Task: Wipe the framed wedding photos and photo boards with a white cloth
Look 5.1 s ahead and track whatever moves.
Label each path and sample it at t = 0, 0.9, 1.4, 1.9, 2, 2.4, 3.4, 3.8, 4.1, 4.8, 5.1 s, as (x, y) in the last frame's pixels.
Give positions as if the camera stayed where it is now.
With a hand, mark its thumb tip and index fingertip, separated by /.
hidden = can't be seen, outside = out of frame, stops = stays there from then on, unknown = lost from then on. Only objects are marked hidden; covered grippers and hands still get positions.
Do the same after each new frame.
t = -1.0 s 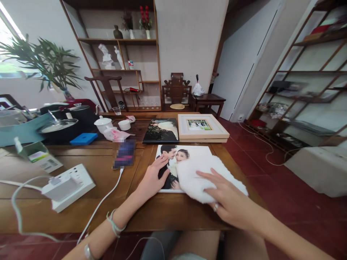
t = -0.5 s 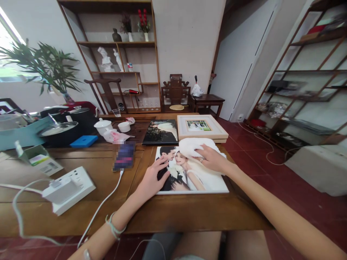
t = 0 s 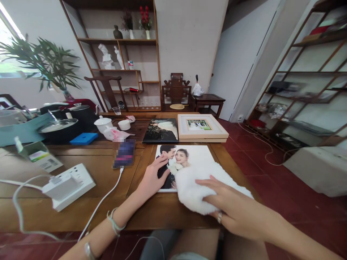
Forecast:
fluffy white cloth: (207, 186) (199, 185) (195, 150) (189, 159) (188, 150) (193, 175) (193, 182) (194, 150) (181, 181) (172, 145) (192, 151)
left hand: (170, 169)/(170, 161) (170, 170)/(172, 160) (170, 169)/(172, 160) (168, 169)/(172, 157) (168, 169)/(172, 158) (167, 169)/(171, 158) (162, 165)/(167, 156) (163, 164)/(168, 155) (162, 162)/(167, 153) (168, 169)/(172, 164) (168, 168)/(172, 163)
right hand: (216, 211)/(201, 210) (208, 208)/(195, 208) (195, 163)/(185, 160) (190, 174)/(180, 170) (185, 160)/(178, 159) (197, 196)/(185, 193) (199, 206)/(185, 203) (188, 162)/(180, 159) (186, 204)/(174, 202) (166, 153)/(165, 156) (195, 158)/(188, 156)

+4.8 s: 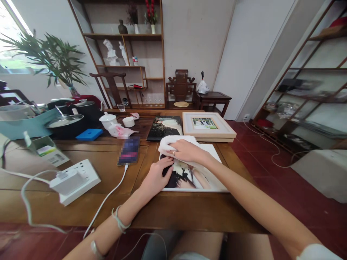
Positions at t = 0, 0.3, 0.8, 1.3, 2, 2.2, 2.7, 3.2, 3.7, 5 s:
fluffy white cloth: (177, 144) (198, 150) (219, 192) (203, 146) (198, 149) (199, 147) (196, 164) (195, 157) (201, 158) (176, 144)
right hand: (172, 151)/(171, 154) (201, 157)/(194, 155) (235, 221)/(213, 218) (210, 156)/(199, 154) (203, 159)/(193, 159) (198, 160)/(188, 157) (203, 181)/(191, 180) (194, 174)/(183, 170) (205, 171)/(193, 168) (172, 151)/(170, 152)

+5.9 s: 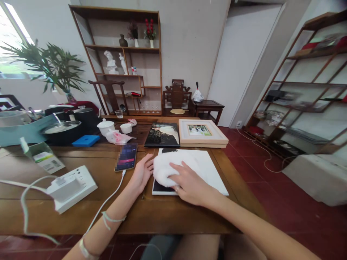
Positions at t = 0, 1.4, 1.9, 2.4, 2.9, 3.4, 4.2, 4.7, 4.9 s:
fluffy white cloth: (173, 168) (233, 209) (267, 174) (216, 164) (209, 166) (207, 160) (215, 181) (207, 161) (224, 193)
white wedding photo board with stand: (188, 171) (200, 170) (183, 173) stops
left hand: (150, 155)/(154, 154) (162, 159)/(163, 157) (159, 160)/(164, 162) (164, 161)/(165, 164) (169, 168)/(162, 162) (169, 177)/(169, 164) (165, 173)/(168, 162) stops
right hand: (174, 186)/(165, 181) (265, 169)/(238, 164) (271, 169)/(266, 160) (230, 179)/(222, 183) (219, 185)/(203, 181) (211, 177)/(200, 172) (234, 203)/(212, 199) (214, 176)/(201, 172) (241, 219)/(217, 217)

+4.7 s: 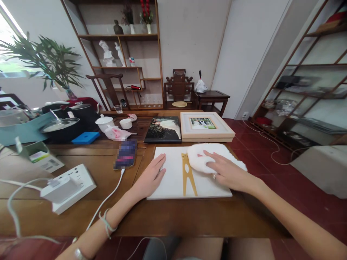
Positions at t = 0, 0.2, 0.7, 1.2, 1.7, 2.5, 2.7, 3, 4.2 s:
fluffy white cloth: (211, 157) (231, 195) (208, 154) (211, 177) (209, 184) (187, 191) (188, 178) (186, 157) (191, 152)
right hand: (219, 175)/(204, 170) (252, 226)/(222, 222) (208, 167)/(196, 163) (214, 201)/(197, 195) (207, 211)/(190, 203) (181, 225)/(171, 215) (186, 197)/(176, 194) (178, 169)/(171, 165) (180, 150)/(185, 152)

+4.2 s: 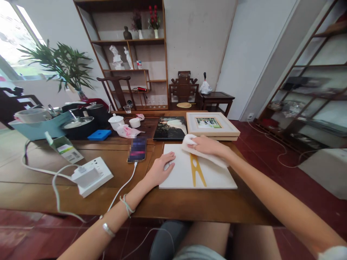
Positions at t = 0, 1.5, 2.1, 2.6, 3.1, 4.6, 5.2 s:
fluffy white cloth: (198, 147) (233, 188) (211, 149) (213, 164) (209, 165) (196, 152) (198, 153)
left hand: (175, 164)/(178, 158) (177, 165)/(179, 156) (176, 165)/(179, 156) (177, 165)/(179, 156) (177, 164)/(179, 156) (174, 159)/(177, 150) (176, 164)/(181, 159)
right hand: (189, 145)/(192, 148) (246, 211)/(232, 211) (206, 162)/(198, 161) (215, 181)/(202, 181) (208, 186)/(194, 182) (187, 165)/(181, 164) (193, 166)/(192, 162)

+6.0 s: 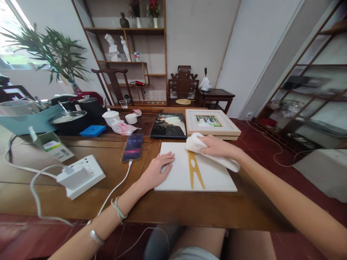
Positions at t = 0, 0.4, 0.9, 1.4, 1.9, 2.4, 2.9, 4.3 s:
fluffy white cloth: (205, 147) (213, 148) (223, 172) (216, 151) (225, 175) (215, 160) (207, 151) (203, 182)
right hand: (204, 149)/(201, 150) (211, 162)/(202, 159) (241, 191)/(223, 189) (210, 161)/(208, 161) (227, 187)/(219, 180) (209, 172)/(206, 173) (199, 157)/(196, 160) (207, 211)/(192, 206)

